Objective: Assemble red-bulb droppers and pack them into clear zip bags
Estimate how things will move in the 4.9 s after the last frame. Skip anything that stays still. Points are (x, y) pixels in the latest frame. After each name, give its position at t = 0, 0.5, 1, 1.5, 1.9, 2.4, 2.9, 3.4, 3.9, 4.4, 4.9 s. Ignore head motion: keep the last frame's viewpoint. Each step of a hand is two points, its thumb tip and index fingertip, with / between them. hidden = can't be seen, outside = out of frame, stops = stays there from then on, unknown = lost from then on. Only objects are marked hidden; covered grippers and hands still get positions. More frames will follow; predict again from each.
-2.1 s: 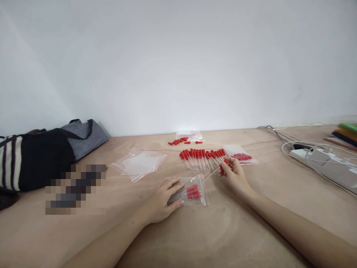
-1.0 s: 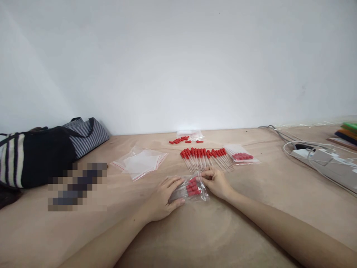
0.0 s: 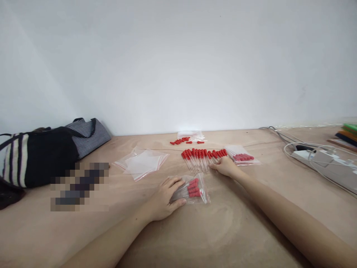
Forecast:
clear zip bag: (189, 190) (189, 189) (189, 189) (189, 190) (189, 190) (188, 189) (188, 189) (188, 189) (187, 189) (186, 191) (178, 179)
red-bulb dropper: (216, 160) (223, 167) (225, 178) (218, 177) (227, 177) (221, 187) (203, 195) (196, 195) (189, 196) hidden hidden
left hand: (184, 201)/(187, 183) (184, 201)/(186, 183) (184, 200)/(187, 183) (184, 201)/(187, 183) (184, 200)/(186, 183) (184, 200)/(186, 183) (184, 201)/(186, 183) (184, 201)/(187, 183) (184, 200)/(187, 183) (183, 200)/(186, 182) (179, 195)/(185, 180)
right hand: (211, 165)/(219, 171) (213, 176)/(215, 177) (213, 178)/(215, 175) (218, 168)/(221, 178) (229, 167)/(237, 177) (221, 186)/(223, 191) (210, 199)/(207, 198) (209, 201)/(204, 199) (203, 198)/(198, 195) (205, 189)/(204, 188) (199, 184)/(191, 182)

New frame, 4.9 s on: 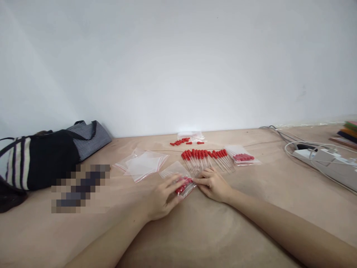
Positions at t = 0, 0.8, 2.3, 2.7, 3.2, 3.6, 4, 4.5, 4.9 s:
clear zip bag: (178, 179) (179, 176) (179, 176) (178, 175) (178, 176) (181, 175) (239, 153) stops
clear zip bag: (148, 165) (148, 165) (148, 165) (148, 165) (148, 165) (148, 165) (148, 164) (148, 167) (164, 179)
left hand: (179, 195)/(186, 181) (175, 193)/(182, 191) (179, 190)/(182, 191) (173, 185)/(175, 188) (178, 188)/(180, 191) (171, 185)/(173, 175) (158, 175)/(154, 166) (161, 177)/(159, 170) (179, 193)/(177, 183)
right hand: (199, 185)/(191, 183) (195, 183)/(199, 187) (186, 188)/(188, 191) (192, 181)/(192, 184) (185, 187)/(183, 186) (196, 180)/(185, 177) (249, 155)/(244, 152) (255, 156)/(247, 152) (212, 177)/(207, 172)

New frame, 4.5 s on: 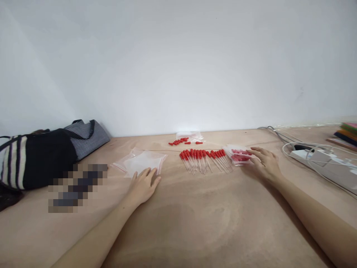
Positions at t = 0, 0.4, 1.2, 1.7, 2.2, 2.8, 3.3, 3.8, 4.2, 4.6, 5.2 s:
clear zip bag: (146, 167) (162, 179) (163, 195) (165, 197) (169, 195) (175, 194) stops
red-bulb dropper: hidden hidden hidden (202, 160) (209, 171) (212, 181) (213, 180) (211, 190) (219, 184) (216, 183) (214, 188)
left hand: (158, 177)/(157, 170) (177, 194)/(175, 183) (186, 210)/(184, 181) (182, 221)/(180, 179) (190, 212)/(187, 179) (195, 211)/(190, 178) stops
right hand: (252, 157)/(245, 153) (209, 178)/(205, 172) (201, 161)/(205, 162) (199, 161)/(202, 165) (205, 169)/(208, 177) (203, 184)/(202, 185) (204, 179)/(208, 185) (211, 189)/(205, 189) (217, 185)/(213, 179) (219, 186)/(213, 188) (216, 190)/(212, 193)

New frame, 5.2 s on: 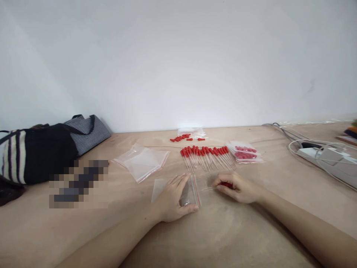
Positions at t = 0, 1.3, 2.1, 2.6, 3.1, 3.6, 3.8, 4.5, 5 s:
clear zip bag: (176, 191) (187, 190) stops
red-bulb dropper: (216, 186) (195, 192) (189, 196) stops
red-bulb dropper: hidden hidden hidden hidden hidden (214, 157) (214, 157) (219, 174) (214, 179)
left hand: (198, 210)/(192, 176) (188, 205)/(188, 180) (189, 202)/(194, 185) (187, 200)/(194, 185) unknown
right hand: (219, 188)/(215, 191) (207, 194)/(205, 191) (199, 194)/(198, 193) (205, 182)/(202, 183) (208, 155)/(213, 161) (208, 157)/(212, 157) (209, 156)/(211, 158) (216, 170)/(218, 171) (213, 173)/(219, 170)

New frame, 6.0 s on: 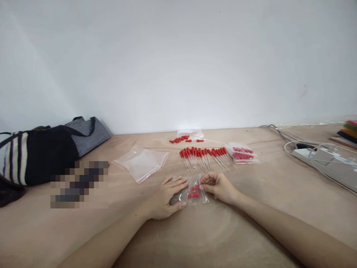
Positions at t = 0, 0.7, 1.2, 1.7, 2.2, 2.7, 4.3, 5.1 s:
red-bulb dropper: hidden (208, 157) (213, 166) (220, 177) (203, 184) (190, 184) (182, 186) (183, 185)
red-bulb dropper: hidden hidden hidden hidden hidden hidden (198, 156) (216, 176)
right hand: (198, 188)/(202, 185) (206, 159)/(207, 155) unknown

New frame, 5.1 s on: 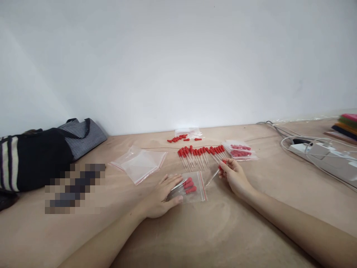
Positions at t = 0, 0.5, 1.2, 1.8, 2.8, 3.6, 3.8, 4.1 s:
red-bulb dropper: (215, 175) (198, 189) (185, 191) (185, 191) (187, 197) stops
right hand: (219, 161)/(223, 161) (209, 187)/(209, 186) (196, 194)/(200, 189) (195, 190)/(190, 180) (202, 202)/(199, 195) (198, 153)/(201, 155) (192, 147)/(195, 144) (188, 148)/(189, 148)

